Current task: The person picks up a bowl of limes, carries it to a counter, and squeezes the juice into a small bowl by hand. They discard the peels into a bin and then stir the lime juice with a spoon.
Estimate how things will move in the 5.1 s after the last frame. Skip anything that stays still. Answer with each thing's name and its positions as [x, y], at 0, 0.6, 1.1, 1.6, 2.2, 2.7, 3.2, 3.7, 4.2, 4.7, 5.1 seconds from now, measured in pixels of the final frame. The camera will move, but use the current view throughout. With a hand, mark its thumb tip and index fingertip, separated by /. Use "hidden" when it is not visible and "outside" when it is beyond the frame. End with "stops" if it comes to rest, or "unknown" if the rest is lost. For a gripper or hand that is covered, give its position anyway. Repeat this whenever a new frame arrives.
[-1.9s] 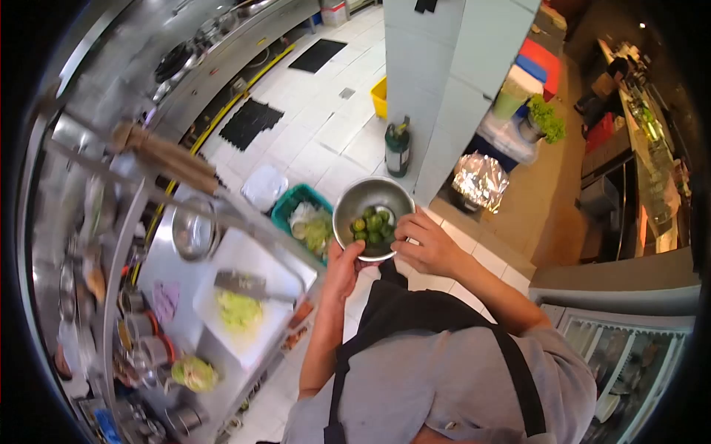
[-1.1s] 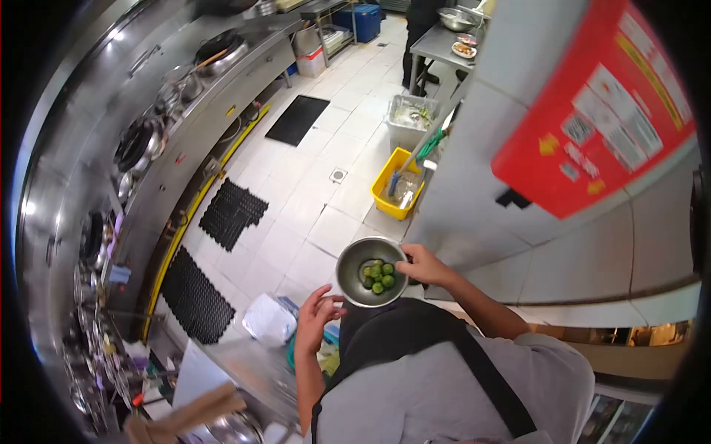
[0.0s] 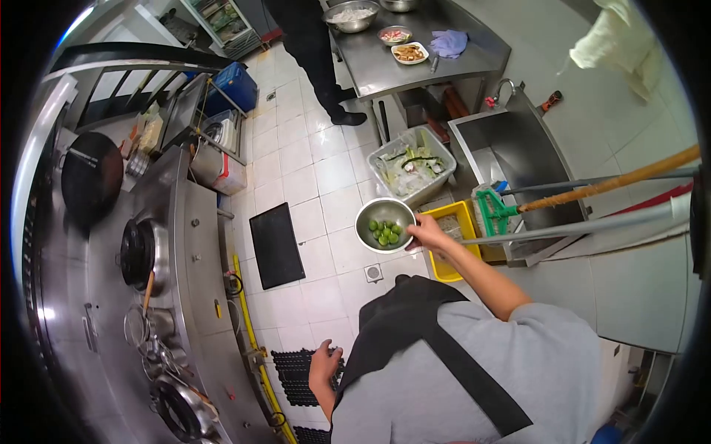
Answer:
small steel bowl: [386, 225] [379, 100] [384, 65] stops
left hand: [340, 351]/[327, 341] [268, 193]/[268, 184] [287, 117]/[293, 114] [364, 59]/[368, 61] [377, 66]/[381, 67] [376, 73]/[382, 71] [378, 72]/[384, 74] [379, 74]/[393, 72] [387, 75]/[396, 70] [386, 69]/[392, 65] [373, 47]/[382, 42]
right hand: [407, 229]/[403, 225] [381, 106]/[385, 105] [387, 76]/[387, 79] [382, 74]/[383, 75] [383, 57]/[387, 57] [385, 58]/[389, 57] [384, 51]/[389, 51] [386, 68]/[392, 66] [385, 66]/[393, 66] [388, 67]/[394, 68] [377, 44]/[383, 44]

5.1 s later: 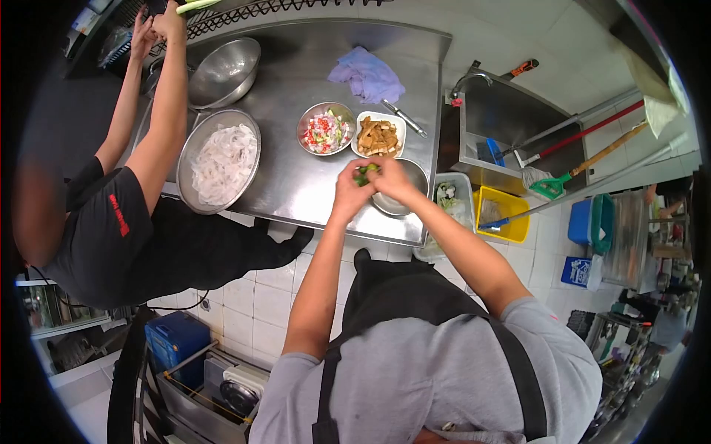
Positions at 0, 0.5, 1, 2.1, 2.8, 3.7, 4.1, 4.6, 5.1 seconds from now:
small green lime: hidden hidden [408, 173] [405, 181] [397, 181] [394, 187] hidden hidden hidden
small green lime: hidden hidden [366, 158] [366, 158] [366, 158] [374, 165] [365, 166] [439, 184] [418, 179]
left hand: [379, 185]/[371, 165] [353, 198]/[341, 177] [359, 188]/[344, 165] [349, 198]/[341, 178] [350, 188]/[343, 168] [370, 171]/[363, 167] [356, 174]/[349, 168] [386, 189]/[395, 186] [370, 195]/[372, 191]
right hand: [370, 174]/[367, 164] [341, 182]/[344, 179] [409, 176]/[406, 162] [409, 186]/[405, 179] [405, 184]/[403, 179] [396, 185]/[403, 189] [414, 174]/[421, 178] [403, 195]/[399, 179] [412, 187]/[406, 178]

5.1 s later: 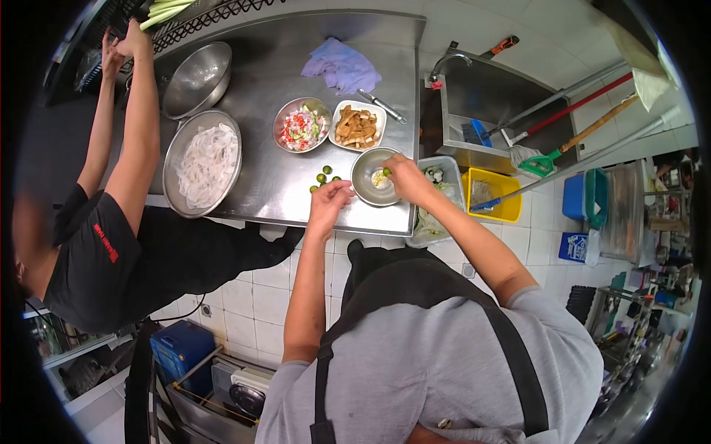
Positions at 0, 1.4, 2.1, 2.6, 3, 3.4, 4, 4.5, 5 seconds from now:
small green lime: [313, 190] hidden [380, 185] [383, 179] [381, 165] hidden hidden hidden hidden
small green lime: [337, 180] [337, 180] [337, 180] [337, 180] [337, 180] [337, 180] [337, 180] [350, 176] [379, 180]
left hand: [349, 189]/[352, 184] [329, 167]/[322, 163] [371, 180]/[372, 178] [330, 198]/[332, 194] [316, 216]/[318, 213] [314, 220]/[315, 215] [332, 191]/[334, 177] [356, 184]/[350, 171] [351, 192]/[348, 181]
right hand: [393, 177]/[386, 168] [393, 167]/[402, 172] [381, 192]/[376, 178] [388, 185]/[379, 175] [391, 176]/[384, 171] [379, 176]/[383, 178] [373, 172]/[383, 176] [421, 184]/[419, 177] [385, 185]/[375, 174]

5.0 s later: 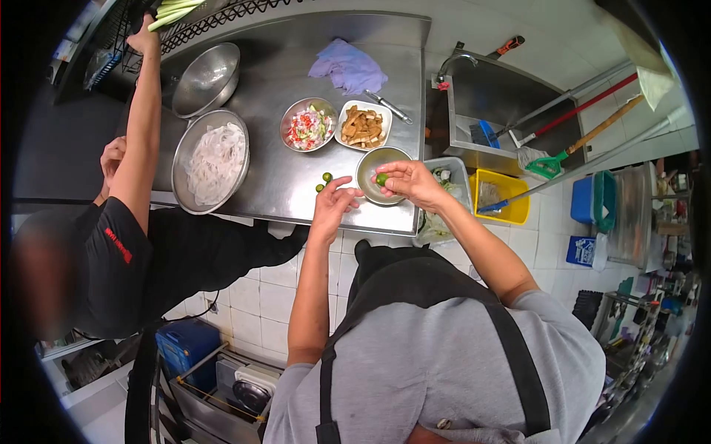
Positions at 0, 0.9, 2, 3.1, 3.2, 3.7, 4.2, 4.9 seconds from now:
small green lime: [327, 176] [327, 176] [327, 176] [369, 181] [378, 184] [389, 173] [382, 170] hidden
left hand: [354, 191]/[352, 180] [316, 220]/[317, 213] [320, 179]/[312, 171] [366, 184]/[365, 173] [375, 185]/[372, 172] [319, 209]/[319, 199] [305, 219]/[306, 212] [317, 194]/[320, 181]
right hand: [388, 184]/[379, 173] [378, 175]/[386, 172] [372, 179]/[380, 177] [395, 188]/[391, 176] [381, 194]/[375, 179] [390, 178]/[389, 171] [383, 178]/[384, 170] [373, 177]/[387, 179]

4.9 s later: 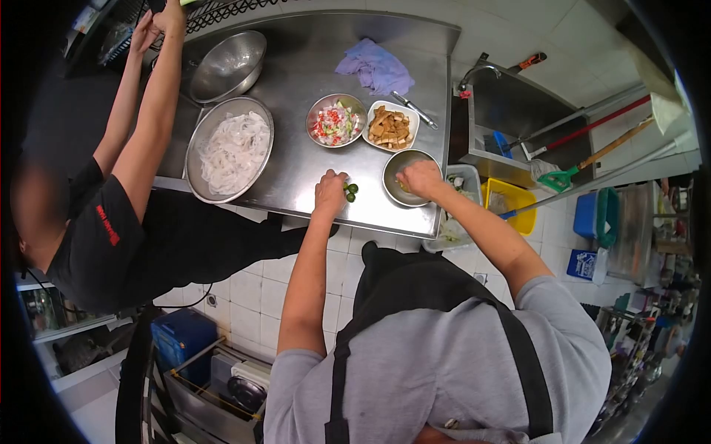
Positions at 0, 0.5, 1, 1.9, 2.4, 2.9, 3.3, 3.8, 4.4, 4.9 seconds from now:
small green lime: [343, 183] [330, 189] [414, 197] hidden hidden hidden hidden hidden hidden hidden
small green lime: [353, 188] [353, 188] [353, 188] [353, 188] [353, 188] [361, 176] [407, 182] [414, 172] [416, 164] [417, 171]
left hand: [340, 191]/[345, 178] [331, 194]/[328, 184] [415, 197]/[410, 181] [327, 229]/[326, 220] [347, 193]/[342, 184] [361, 183]/[360, 171] [396, 185]/[397, 181] [371, 188]/[372, 184] [344, 205]/[345, 200] [344, 209]/[346, 204]
right hand: [400, 178]/[412, 181] [415, 166]/[424, 171] [420, 205]/[414, 188] [404, 174]/[413, 174] [400, 179]/[409, 179] [472, 176]/[478, 175] [412, 186]/[407, 173] [420, 176]/[411, 164] [422, 167]/[412, 157] [421, 176]/[417, 167]

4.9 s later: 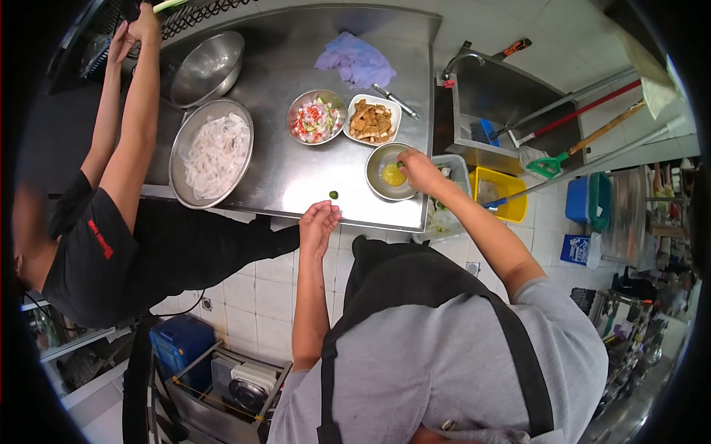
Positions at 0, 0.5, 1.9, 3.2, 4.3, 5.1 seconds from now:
small green lime: [333, 194] [333, 194] [333, 194] [387, 181] [395, 167] [388, 168]
left hand: [327, 207]/[330, 202] [318, 217]/[319, 213] [323, 202]/[322, 197] [395, 189]/[385, 169] [330, 300]/[331, 302] [324, 289]/[323, 288]
right hand: [405, 169]/[400, 160] [386, 163]/[394, 160] [387, 168]/[394, 171] [408, 193]/[400, 177] [398, 171]/[393, 163] [387, 168]/[395, 169]

